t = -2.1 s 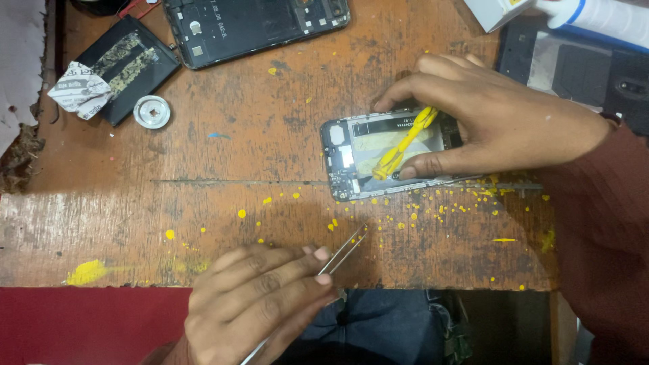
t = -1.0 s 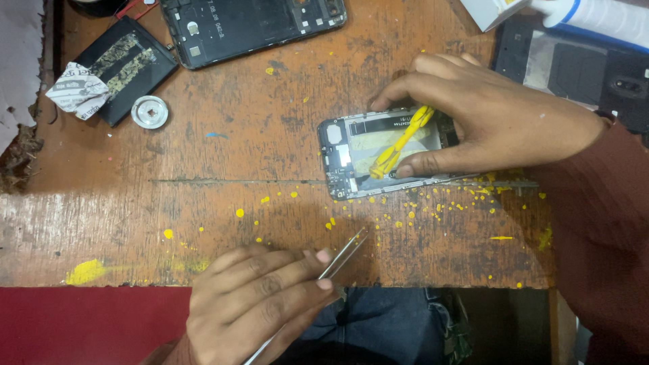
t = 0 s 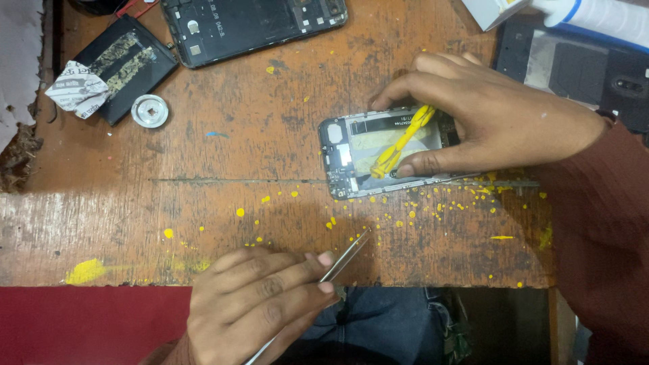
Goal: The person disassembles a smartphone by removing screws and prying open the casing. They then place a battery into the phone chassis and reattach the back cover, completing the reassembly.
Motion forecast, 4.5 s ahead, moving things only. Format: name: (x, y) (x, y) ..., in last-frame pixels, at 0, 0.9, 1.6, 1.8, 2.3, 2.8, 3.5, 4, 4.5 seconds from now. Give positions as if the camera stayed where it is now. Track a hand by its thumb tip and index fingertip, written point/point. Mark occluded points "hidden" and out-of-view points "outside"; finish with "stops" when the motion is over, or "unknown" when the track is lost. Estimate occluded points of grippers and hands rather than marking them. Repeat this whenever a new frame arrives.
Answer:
metal tweezers: (309, 294) (311, 296) (290, 293) (278, 276) (270, 270) (290, 285) (299, 286) (296, 286) (293, 287)
left hand: (329, 295)/(325, 282) (327, 291)/(321, 283) (314, 282)/(309, 269) (302, 268)/(299, 254) (295, 255)/(289, 239) (321, 275)/(297, 265) (317, 272)/(307, 267) (313, 275)/(306, 268) (312, 274)/(305, 268)

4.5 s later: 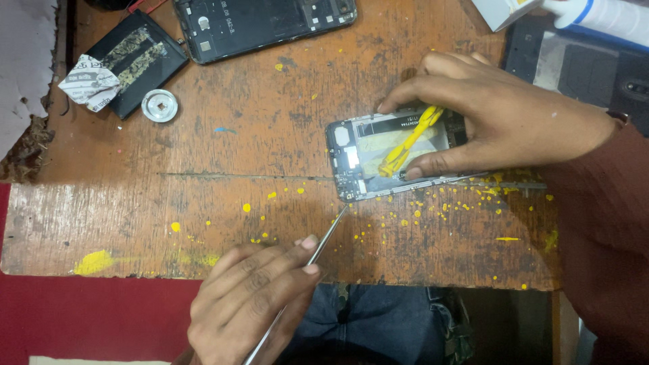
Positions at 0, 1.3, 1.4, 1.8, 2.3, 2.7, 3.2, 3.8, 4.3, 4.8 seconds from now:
metal tweezers: (297, 284) (292, 282) (292, 282) (283, 287) (293, 295) (295, 292) (300, 288) (296, 288) (291, 287) (291, 283)
yellow screwdriver: (415, 136) (414, 139) (414, 140) (415, 141) (427, 139) (420, 143) (418, 145) stops
left hand: (316, 272)/(309, 264) (316, 272)/(306, 261) (317, 272)/(307, 261) (314, 276)/(298, 266) (316, 296)/(305, 276) (314, 291)/(309, 273) (320, 288)/(312, 272) (315, 287)/(307, 270) (297, 299)/(310, 269) (303, 290)/(313, 263)
right hand: (416, 182)/(389, 113) (418, 188)/(388, 120) (422, 187)/(388, 120) (421, 187)/(387, 121) (429, 141)/(388, 126) (422, 155)/(387, 130) (424, 157)/(386, 131) (422, 158)/(382, 133) (423, 168)/(383, 135) (423, 167)/(382, 134)

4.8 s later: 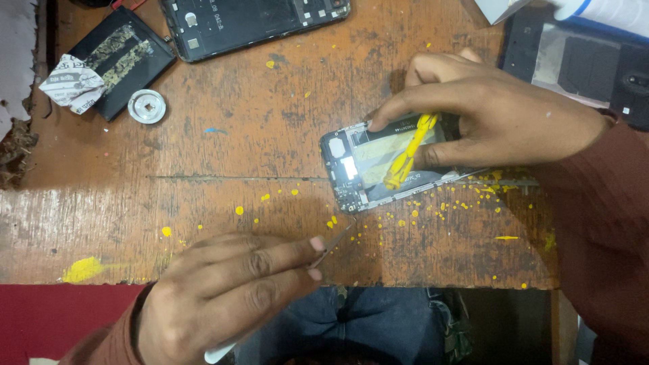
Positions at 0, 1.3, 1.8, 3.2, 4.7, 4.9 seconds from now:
metal tweezers: (287, 287) (283, 280) (303, 288) (299, 285) (292, 286) (290, 286)
left hand: (299, 293)/(309, 266) (299, 284)/(308, 260) (301, 297)/(316, 262) (316, 283)/(305, 266) (307, 280)/(304, 262) (307, 278)/(301, 263)

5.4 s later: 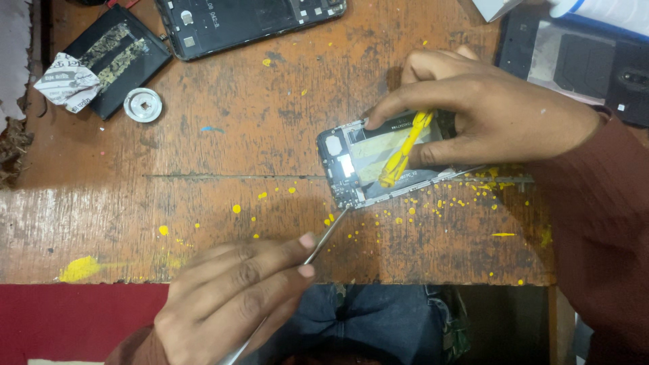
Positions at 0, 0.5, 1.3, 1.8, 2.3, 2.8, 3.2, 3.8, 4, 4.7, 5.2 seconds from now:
metal tweezers: (289, 285) (286, 284) (287, 290) (286, 296) (286, 296) (257, 271) (259, 255) (257, 243) (257, 242) (260, 247) (262, 248)
yellow screwdriver: (409, 144) (409, 144) (408, 144) (408, 143) (408, 144) (408, 144) (407, 144) (407, 147) (417, 155) (419, 232) (417, 233)
left hand: (306, 277)/(300, 263) (303, 274)/(297, 260) (309, 282)/(302, 269) (313, 287)/(305, 275) (310, 284)/(305, 276) (286, 262)/(283, 247) (282, 252)/(280, 236) (280, 247)/(280, 224) (279, 247)/(282, 222) (281, 248)/(284, 230) (285, 251)/(285, 230)
right hand: (415, 166)/(374, 128) (418, 166)/(374, 129) (416, 167)/(375, 128) (416, 167)/(375, 128) (415, 166)/(374, 129) (416, 166)/(374, 129) (416, 165)/(374, 127) (419, 168)/(376, 130) (401, 178)/(378, 134) (362, 231)/(357, 199) (360, 230)/(362, 209)

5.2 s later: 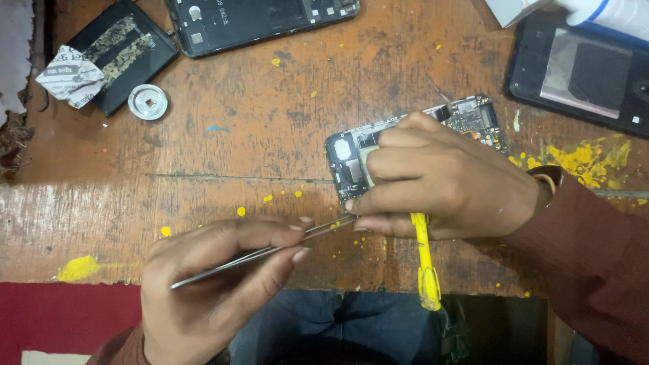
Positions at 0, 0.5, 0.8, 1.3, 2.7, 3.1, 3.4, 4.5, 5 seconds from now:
metal tweezers: (266, 251) (265, 254) (267, 254) (267, 257) (271, 271) (273, 273) (269, 277) (242, 188) (227, 232)
yellow screwdriver: (423, 240) (425, 243) (422, 246) (421, 246) (421, 243) (422, 243) (421, 238) (422, 232) (436, 218)
left hand: (289, 254)/(290, 233) (290, 255)/(291, 235) (292, 256)/(290, 236) (296, 258)/(294, 238) (294, 269)/(295, 255) (294, 271)/(297, 254) (294, 273)/(294, 255) (241, 228)/(258, 182) (247, 209)/(274, 140)
right hand: (365, 235)/(367, 213) (367, 231)/(375, 210) (368, 230)/(373, 212) (365, 228)/(368, 212) (365, 229)/(372, 210) (364, 227)/(374, 210) (365, 224)/(371, 208) (372, 230)/(367, 205) (374, 205)/(350, 173)

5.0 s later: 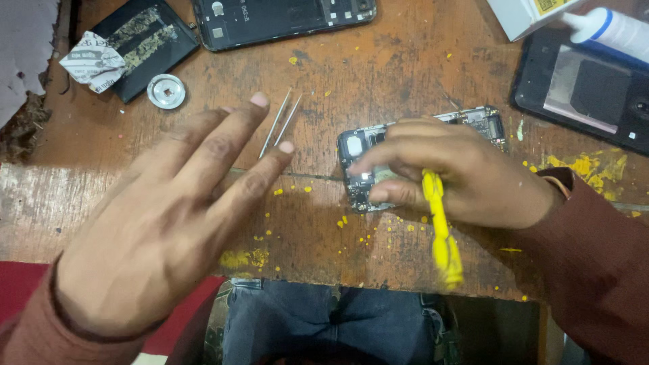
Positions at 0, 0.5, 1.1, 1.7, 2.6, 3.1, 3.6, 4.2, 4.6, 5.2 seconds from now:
yellow screwdriver: (439, 221) (501, 172) (410, 68) (400, 93) (396, 91) (399, 96) (398, 103) (399, 105) (400, 107) (399, 111)
open smartphone chassis with circuit board: (423, 157) (421, 166) (419, 175) (446, 168) stops
left hand: (256, 202)/(288, 136) (429, 179)/(476, 133) (386, 100)/outside (376, 123)/(409, 32) (377, 127)/(403, 29) (384, 129)/(405, 42) (381, 132)/(408, 49) (390, 137)/(407, 51) (388, 136)/(411, 54) (386, 138)/(415, 68)
right hand: (379, 206)/(356, 173) (397, 175)/(393, 103) (410, 234)/(391, 167) (413, 212)/(416, 125) (416, 210)/(408, 120) (412, 211)/(407, 117) (407, 210)/(409, 123) (409, 211)/(408, 118) (409, 211)/(404, 123) (405, 214)/(405, 132)

